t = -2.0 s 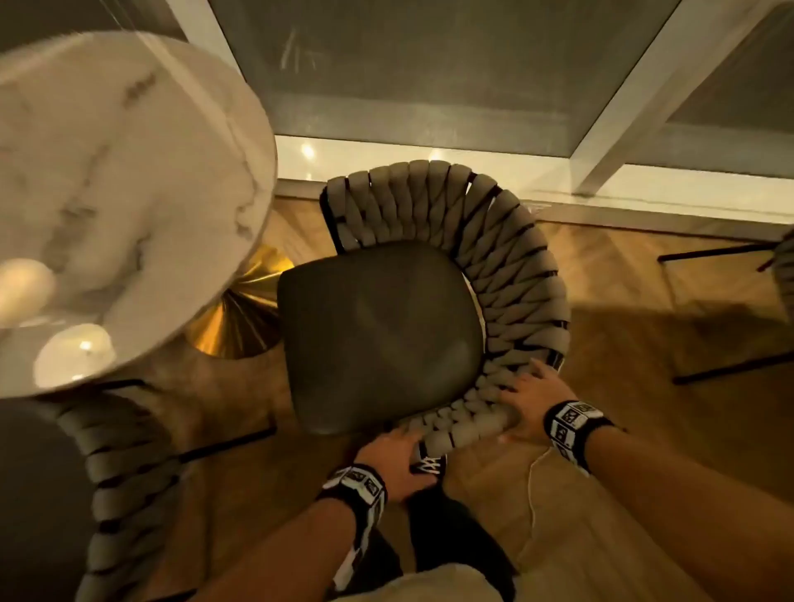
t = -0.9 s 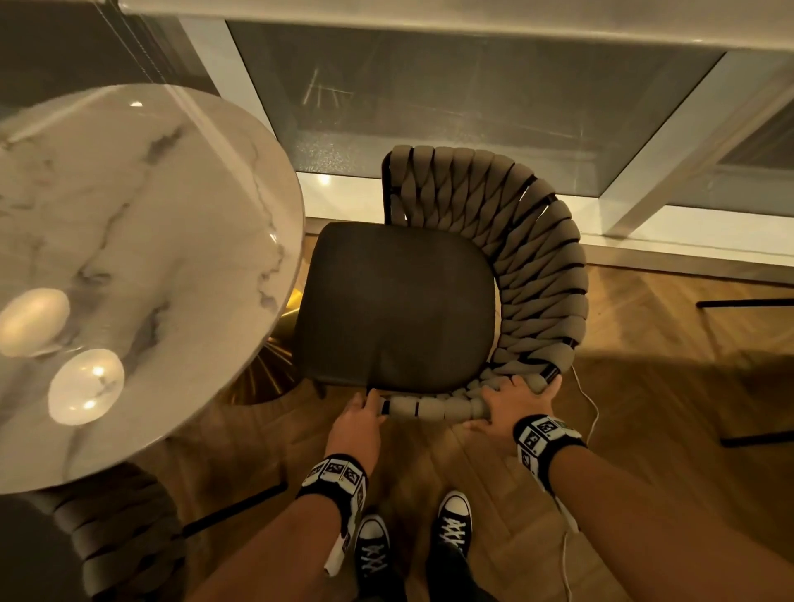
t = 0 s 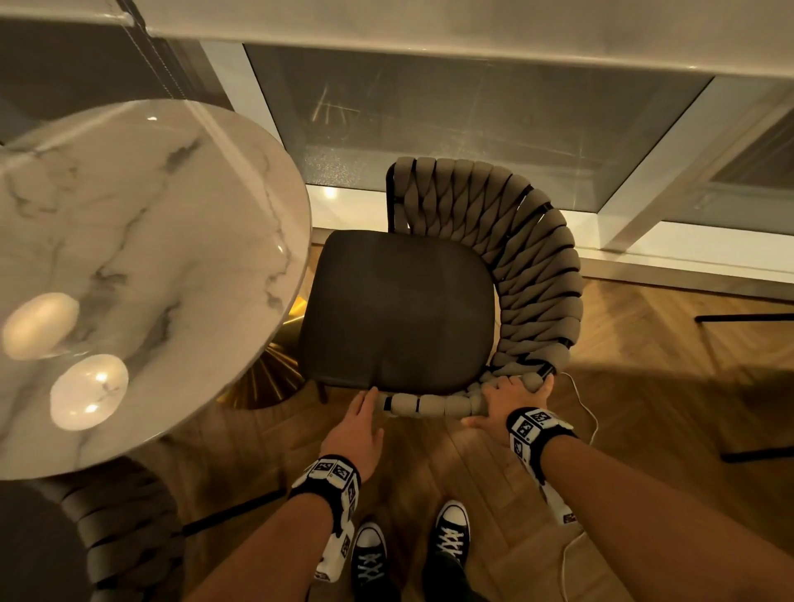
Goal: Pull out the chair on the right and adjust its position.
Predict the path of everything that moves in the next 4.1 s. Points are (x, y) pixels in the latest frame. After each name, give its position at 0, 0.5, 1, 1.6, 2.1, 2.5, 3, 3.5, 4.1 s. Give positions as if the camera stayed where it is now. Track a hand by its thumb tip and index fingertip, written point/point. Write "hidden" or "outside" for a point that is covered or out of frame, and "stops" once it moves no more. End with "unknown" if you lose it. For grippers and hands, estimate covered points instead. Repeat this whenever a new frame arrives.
gray woven-back chair: (74, 536) (74, 536) (74, 536) (74, 536) outside outside (119, 573) (75, 587) (68, 585)
left hand: (383, 427)/(373, 384) (350, 491)/(355, 494) outside outside outside outside outside outside outside
right hand: (463, 417)/(483, 387) (464, 443)/(466, 416) (413, 566)/(408, 563) outside outside outside outside outside outside

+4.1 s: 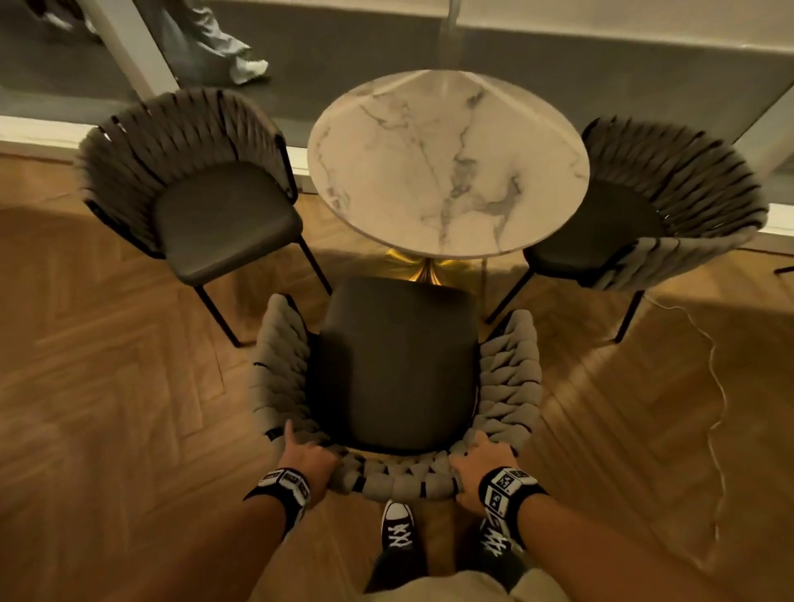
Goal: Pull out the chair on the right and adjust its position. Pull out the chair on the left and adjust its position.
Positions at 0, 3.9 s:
gray woven-back chair: (397, 391) (428, 382)

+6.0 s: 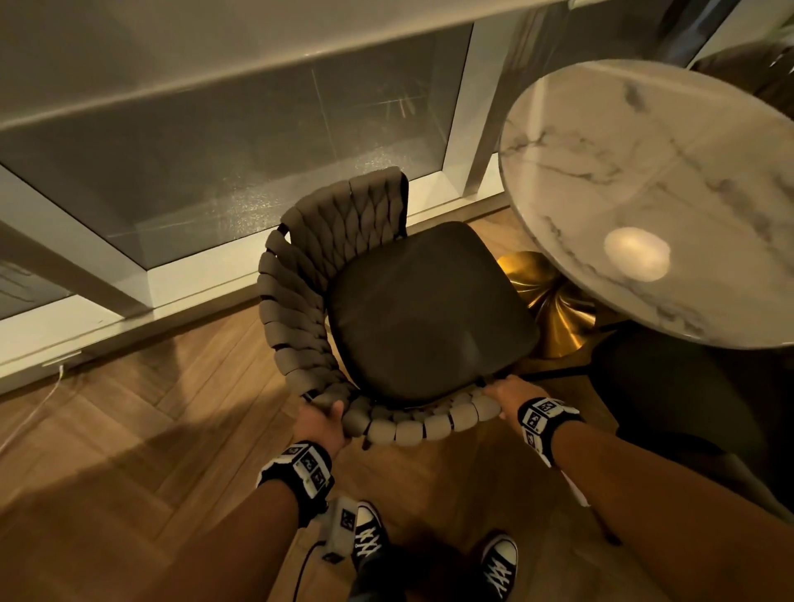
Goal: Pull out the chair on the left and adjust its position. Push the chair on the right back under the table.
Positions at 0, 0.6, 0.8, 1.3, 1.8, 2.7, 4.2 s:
gray woven-back chair: (391, 310) (406, 306) (406, 308) (407, 310) (542, 142) stops
left hand: (342, 401)/(321, 410) (361, 408)/(339, 405) (361, 409)/(342, 404) (360, 408)/(344, 410) unknown
right hand: (503, 413)/(484, 394) (519, 397)/(510, 392) (518, 404)/(511, 393) (528, 410)/(512, 386) unknown

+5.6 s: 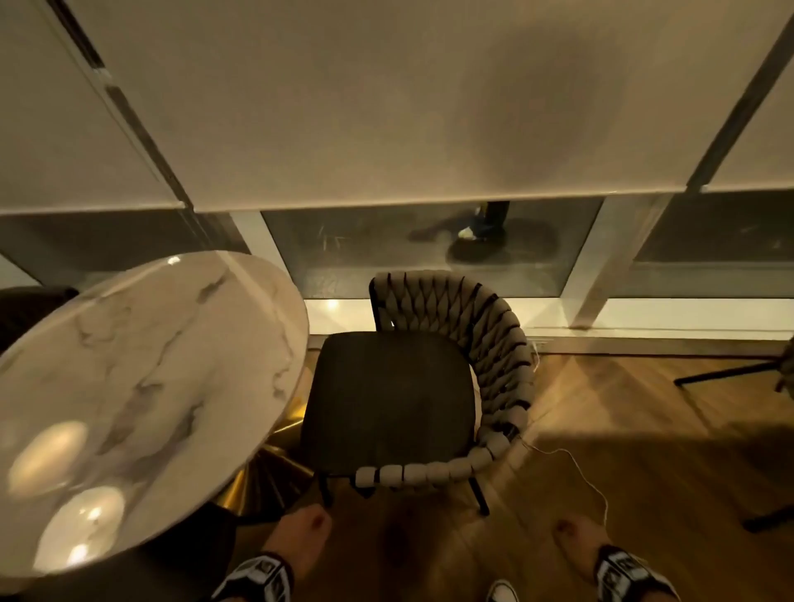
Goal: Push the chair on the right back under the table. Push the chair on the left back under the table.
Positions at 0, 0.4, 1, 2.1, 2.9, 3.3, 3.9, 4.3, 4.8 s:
gray woven-back chair: (419, 382) (423, 378) (414, 369) (399, 367) (397, 367) (397, 381) stops

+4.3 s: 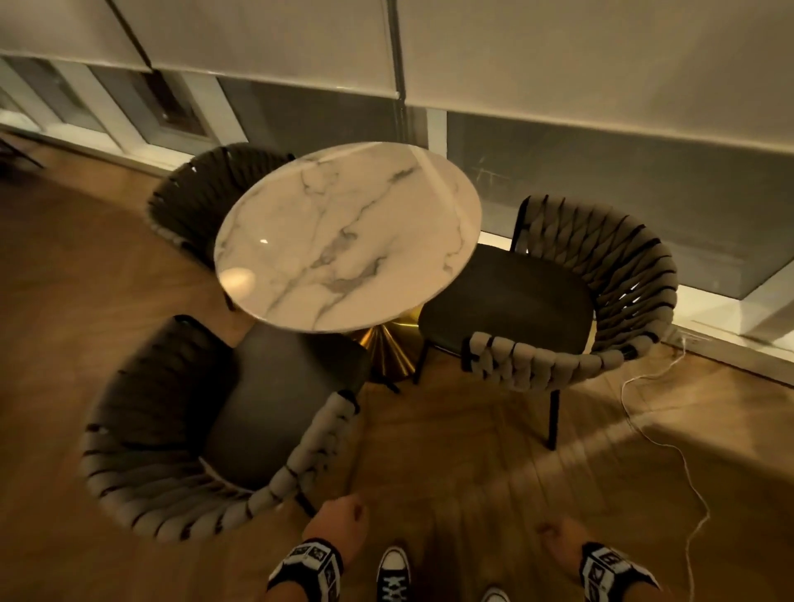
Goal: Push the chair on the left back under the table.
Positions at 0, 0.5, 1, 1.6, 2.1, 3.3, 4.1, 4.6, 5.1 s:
gray woven-back chair: (230, 425) (230, 425) (242, 425) (255, 432) (261, 432) (293, 417) (302, 417) (304, 416) (312, 417)
left hand: (366, 509)/(365, 521) (220, 500)/(219, 515) (160, 446)/(164, 452) (116, 412)/(127, 390) (104, 420)/(114, 386) (126, 399)/(145, 375) (130, 397)/(146, 377) (137, 395)/(151, 378) (138, 394)/(150, 376)
right hand: (545, 531)/(537, 531) (339, 480)/(337, 478) (297, 412)/(304, 390) (268, 468)/(289, 430) (215, 513)/(244, 494) (243, 488)/(277, 473) (242, 480)/(275, 471) (230, 484)/(260, 476) (233, 481)/(263, 474)

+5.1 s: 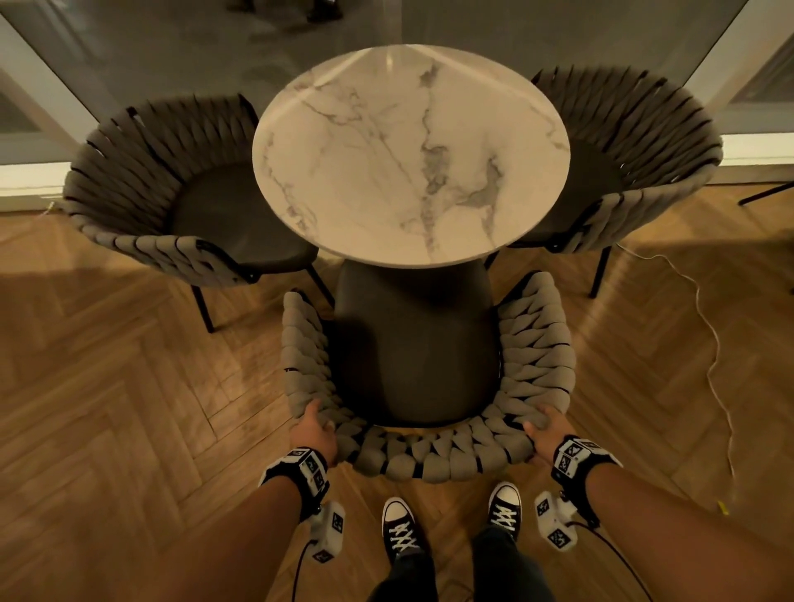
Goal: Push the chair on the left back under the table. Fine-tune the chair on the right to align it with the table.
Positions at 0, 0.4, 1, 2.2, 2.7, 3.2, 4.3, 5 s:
gray woven-back chair: (424, 372) (325, 308) stops
gray woven-back chair: (184, 196) (184, 196) (184, 196) (184, 196) (178, 183) (197, 184) (198, 177) (200, 175)

